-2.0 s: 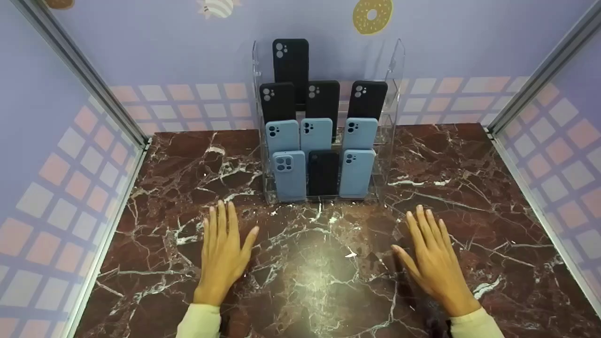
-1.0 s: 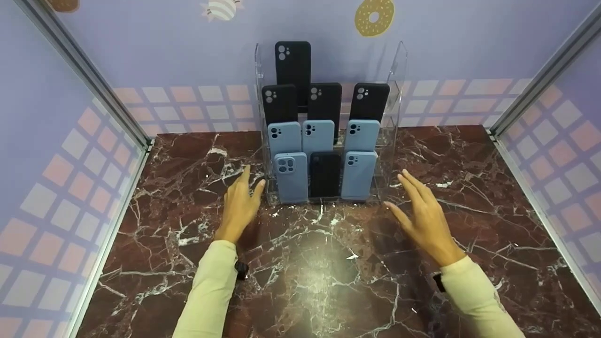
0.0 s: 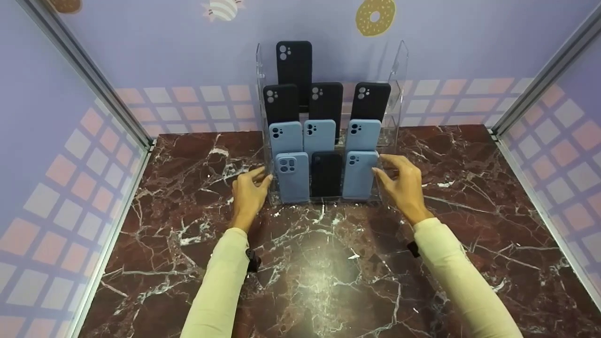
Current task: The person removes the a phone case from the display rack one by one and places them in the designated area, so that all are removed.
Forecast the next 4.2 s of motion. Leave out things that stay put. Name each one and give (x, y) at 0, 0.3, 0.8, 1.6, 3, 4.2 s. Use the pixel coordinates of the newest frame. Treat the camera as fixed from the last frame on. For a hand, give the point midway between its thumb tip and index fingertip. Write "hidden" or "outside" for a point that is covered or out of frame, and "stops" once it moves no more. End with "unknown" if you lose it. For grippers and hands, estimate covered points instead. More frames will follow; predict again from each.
blue phone case: (360, 176) (360, 176) (359, 174) (359, 176) (373, 170) (289, 244)
right hand: (374, 159) (373, 154) (370, 151) (370, 154) (392, 154) (298, 214)

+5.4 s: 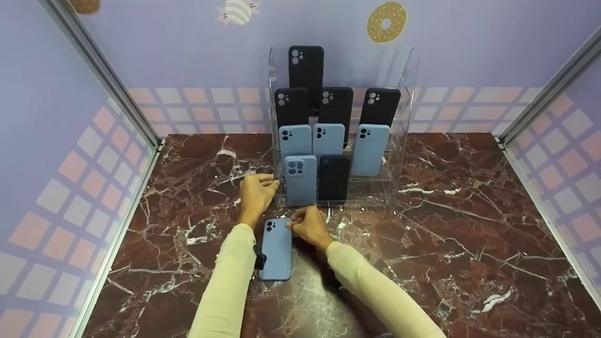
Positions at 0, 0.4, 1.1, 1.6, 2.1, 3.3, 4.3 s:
right hand: (287, 219) (288, 218) (300, 209) (324, 190) (344, 166) (345, 156) (359, 154)

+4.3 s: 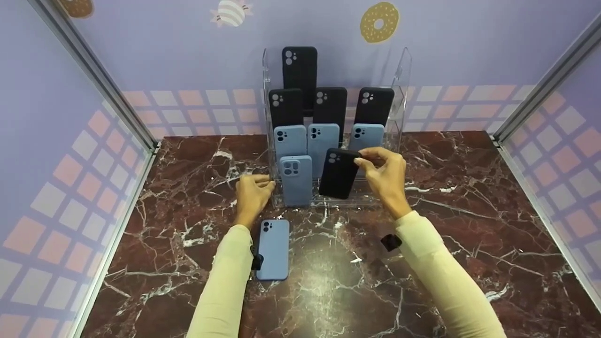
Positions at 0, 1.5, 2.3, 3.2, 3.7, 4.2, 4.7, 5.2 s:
black phone case: (339, 174) (308, 250) (301, 250) (295, 249) stops
right hand: (354, 153) (317, 218) (308, 218) (303, 217) (308, 210) (310, 191) (309, 166) (305, 156)

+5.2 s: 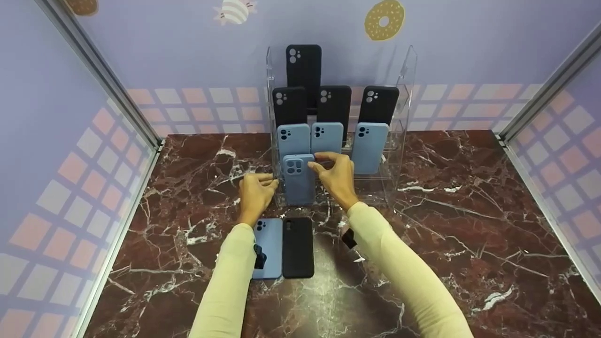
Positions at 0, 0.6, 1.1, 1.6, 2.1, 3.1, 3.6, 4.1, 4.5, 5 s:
black phone case: (298, 247) (298, 247) (298, 247) (298, 247) (298, 247) (298, 247) (298, 247) (292, 247) (286, 246) (281, 247)
blue phone case with large camera cutout: (300, 179) (300, 181) (305, 173) (322, 185) (333, 215) (331, 249) (329, 248) (323, 247) (316, 246) (313, 246)
right hand: (308, 155) (307, 157) (317, 151) (337, 162) (348, 186) (339, 215) (335, 215) (329, 215) (323, 214) (319, 214)

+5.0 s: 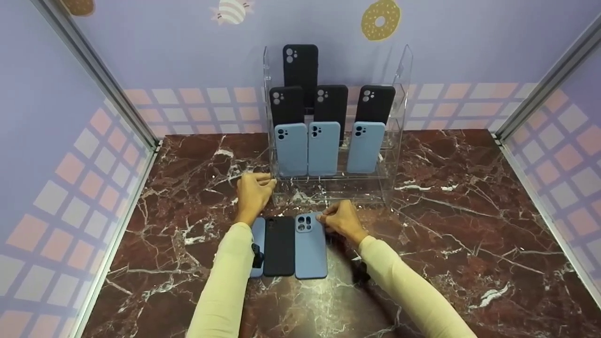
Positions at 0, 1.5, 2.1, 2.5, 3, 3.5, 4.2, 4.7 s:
light blue phone case: (365, 147) (365, 147) (365, 148) (365, 149) (365, 149) (369, 145) (372, 161) (362, 208)
right hand: (317, 214) (382, 130) (379, 121) (378, 123) (380, 125) (386, 120) (390, 139) (378, 180)

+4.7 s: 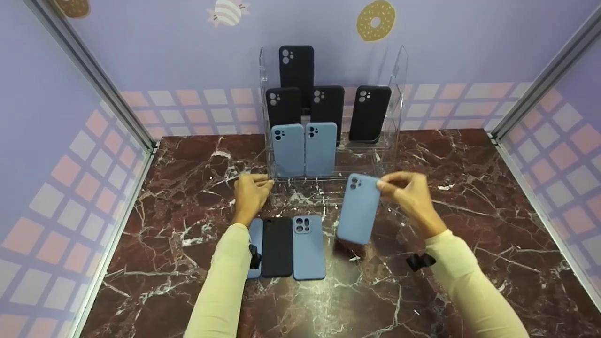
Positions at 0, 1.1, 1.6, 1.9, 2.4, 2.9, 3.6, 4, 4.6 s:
light blue phone case: (359, 208) (343, 244) stops
right hand: (375, 180) (348, 213) (344, 213) (343, 214) (346, 207) (346, 175) (334, 144) (331, 139) (329, 139)

